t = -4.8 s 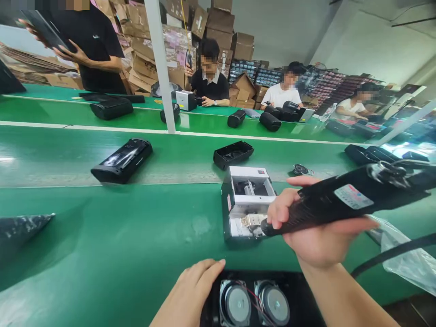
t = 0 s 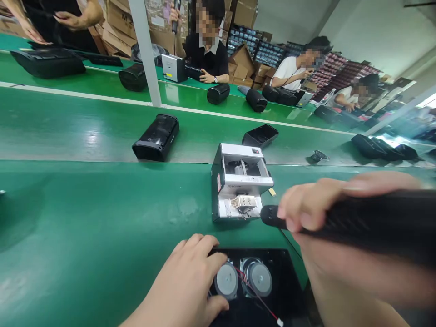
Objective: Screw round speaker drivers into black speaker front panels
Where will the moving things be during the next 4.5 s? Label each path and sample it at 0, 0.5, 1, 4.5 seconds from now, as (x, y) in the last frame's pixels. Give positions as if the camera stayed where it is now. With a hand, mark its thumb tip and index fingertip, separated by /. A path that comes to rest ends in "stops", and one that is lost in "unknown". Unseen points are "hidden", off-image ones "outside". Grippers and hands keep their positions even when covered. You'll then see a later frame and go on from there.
black electric screwdriver: hidden (367, 231) outside outside
left hand: (222, 305)/(225, 267) (222, 305)/(226, 267) (221, 298)/(229, 271) (220, 297)/(224, 280)

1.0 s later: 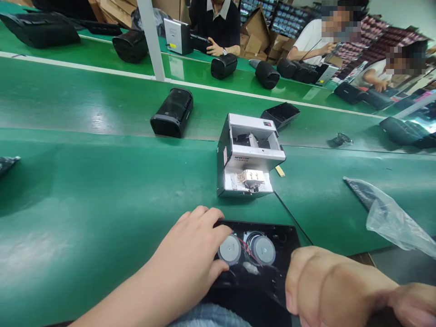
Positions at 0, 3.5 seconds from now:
black electric screwdriver: (392, 318) (368, 295)
left hand: (222, 262)/(230, 240) (221, 262)/(225, 247)
right hand: outside (364, 300)/outside

